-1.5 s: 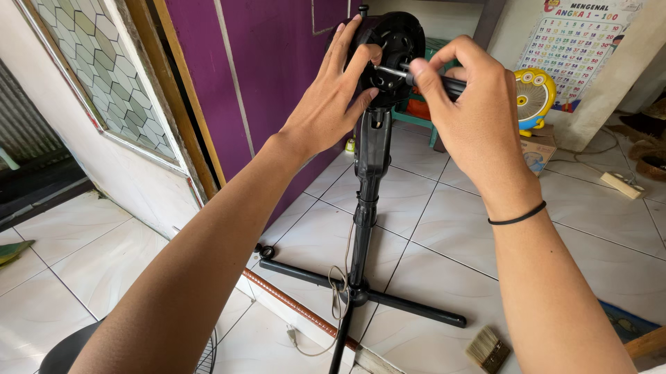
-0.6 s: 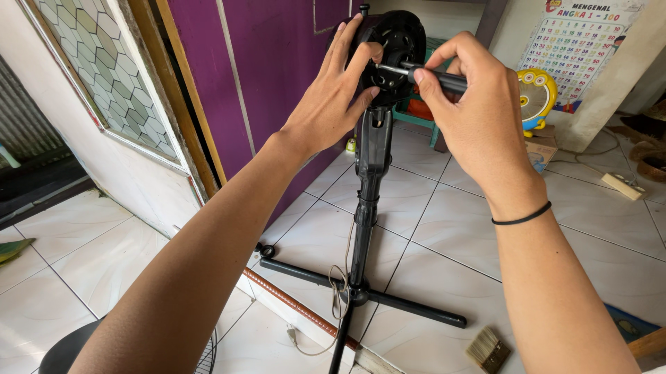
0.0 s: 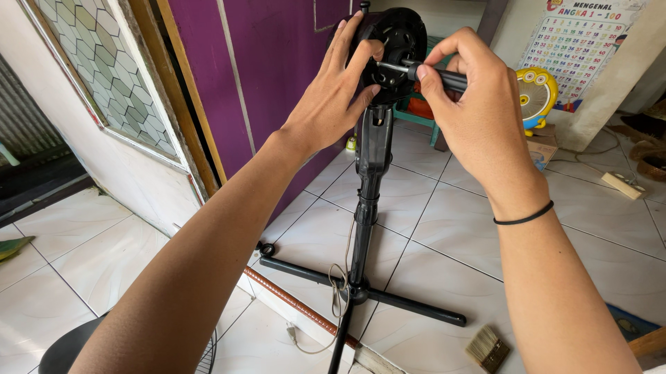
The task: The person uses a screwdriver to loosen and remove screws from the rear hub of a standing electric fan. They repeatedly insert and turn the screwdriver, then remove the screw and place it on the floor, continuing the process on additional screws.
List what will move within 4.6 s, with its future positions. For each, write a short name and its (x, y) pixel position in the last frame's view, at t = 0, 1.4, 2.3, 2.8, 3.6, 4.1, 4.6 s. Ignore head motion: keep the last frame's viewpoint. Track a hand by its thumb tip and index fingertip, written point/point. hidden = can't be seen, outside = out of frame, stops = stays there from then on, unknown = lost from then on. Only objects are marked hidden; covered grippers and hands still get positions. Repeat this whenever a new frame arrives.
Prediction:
right hand: (419, 65)/(434, 64) (415, 70)/(425, 70) (412, 78)/(425, 75) (411, 76)/(428, 77) (406, 71)/(427, 72) (408, 74)/(424, 69) (414, 74)/(426, 72)

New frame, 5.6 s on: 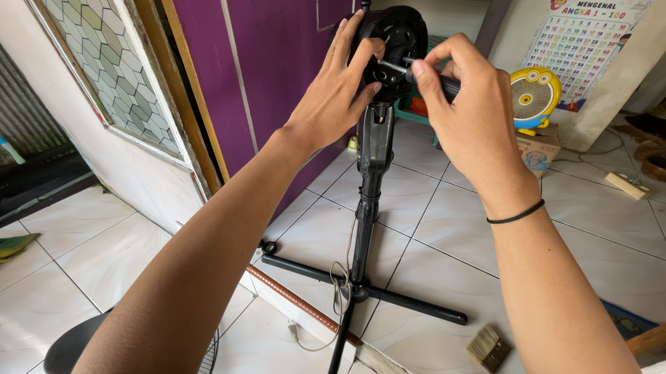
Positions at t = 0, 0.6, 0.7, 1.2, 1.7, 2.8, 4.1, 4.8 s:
left hand: (376, 85)/(382, 50) (378, 88)/(390, 30) (376, 87)/(390, 32) (379, 88)/(396, 34) (379, 87)/(399, 41) (379, 87)/(399, 42) (375, 72)/(364, 15) (372, 67)/(364, 15)

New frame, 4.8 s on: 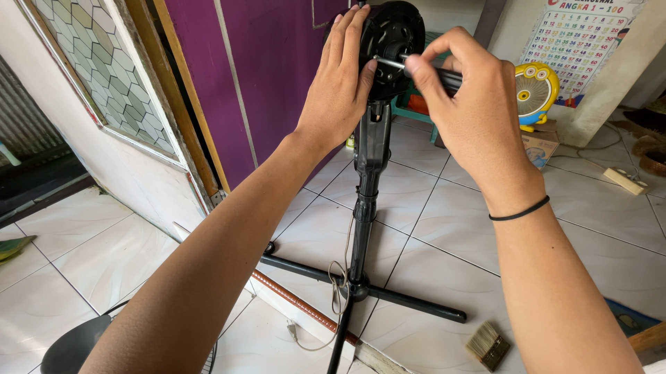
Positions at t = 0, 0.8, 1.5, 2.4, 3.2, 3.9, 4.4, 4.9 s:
left hand: (370, 64)/(361, 11) (370, 63)/(361, 10) (371, 63)/(362, 10) (369, 63)/(360, 10) (370, 64)/(361, 7) (377, 74)/(379, 11) (382, 100)/(376, 7) (379, 101)/(385, 23)

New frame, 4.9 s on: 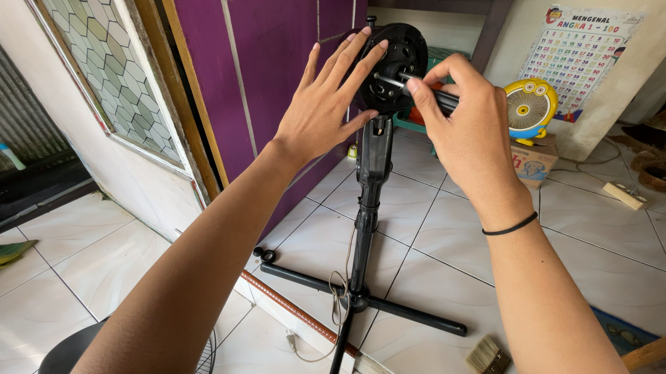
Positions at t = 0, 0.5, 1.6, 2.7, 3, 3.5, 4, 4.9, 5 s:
black-handled screwdriver: (418, 91) (417, 93) (415, 93) (409, 97) (411, 98) (411, 95) (414, 90) (403, 130) (401, 131)
small metal screw: (376, 75) (376, 76) (376, 77) (381, 76) (383, 77) (385, 78) (387, 76) (386, 92) (385, 94)
left hand: (378, 117)/(383, 45) (378, 118)/(384, 48) (379, 117)/(385, 47) (384, 121)/(392, 49) (386, 121)/(392, 48) (387, 120)/(392, 49) (384, 119)/(390, 48) (380, 93)/(379, 87) (381, 100)/(380, 96)
right hand: (409, 83)/(426, 87) (401, 86)/(420, 87) (403, 79)/(416, 83) (404, 105)/(397, 82) (400, 100)/(393, 74) (407, 97)/(392, 76) (414, 94)/(396, 78) (398, 139)/(390, 96) (399, 142)/(390, 97)

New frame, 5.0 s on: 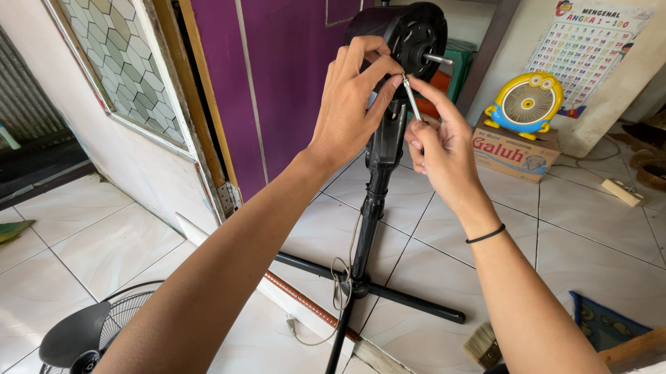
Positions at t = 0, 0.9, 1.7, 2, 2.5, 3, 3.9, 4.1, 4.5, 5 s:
black-handled screwdriver: (417, 115) (395, 144) (372, 172) (375, 177) (388, 176) hidden hidden hidden (408, 150) (408, 158)
small metal screw: (404, 76) (389, 110) (362, 138) (363, 146) (372, 149) (368, 137) (376, 128) (379, 130) (379, 130) hidden
left hand: (400, 82)/(399, 78) (368, 105)/(375, 82) (335, 139)/(343, 129) (333, 145)/(340, 134) (355, 170)/(355, 143) (361, 167)/(361, 135) (362, 159)/(364, 131) (361, 160)/(362, 132) (361, 160)/(361, 127) (368, 149)/(368, 115)
right hand: (415, 126)/(408, 79) (388, 149)/(395, 110) (365, 175)/(364, 140) (369, 182)/(366, 149) (387, 177)/(377, 148) (394, 165)/(374, 137) (400, 155)/(384, 130) (400, 154)/(385, 128) (401, 152)/(391, 122) (398, 164)/(394, 133)

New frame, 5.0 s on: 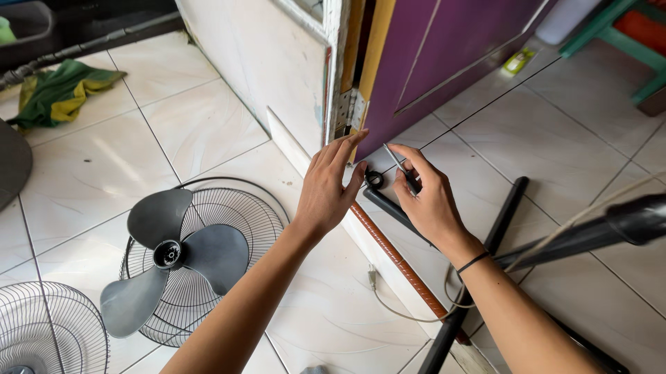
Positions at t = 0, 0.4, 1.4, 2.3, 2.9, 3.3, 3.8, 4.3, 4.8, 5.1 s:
black-handled screwdriver: (406, 172) (409, 165) (472, 113) (464, 78) (455, 89) (452, 89) (450, 87) (450, 86) (446, 77) (434, 71)
black fan motor head: hidden hidden (413, 44) (414, 53) (402, 55) stops
left hand: (366, 165)/(364, 130) (370, 152)/(371, 118) (419, 80)/(381, 2) (400, 85)/outside (397, 104)/(429, 11) (398, 104)/(426, 14) (389, 114)/(409, 8) (385, 113)/(422, 24) stops
right hand: (397, 179)/(391, 147) (399, 168)/(393, 136) (460, 109)/(469, 71) (454, 79)/(455, 42) (451, 106)/(437, 64) (442, 98)/(429, 67) (441, 96)/(430, 66) (445, 91)/(434, 73) (443, 72)/(437, 75) (448, 75)/(431, 84)

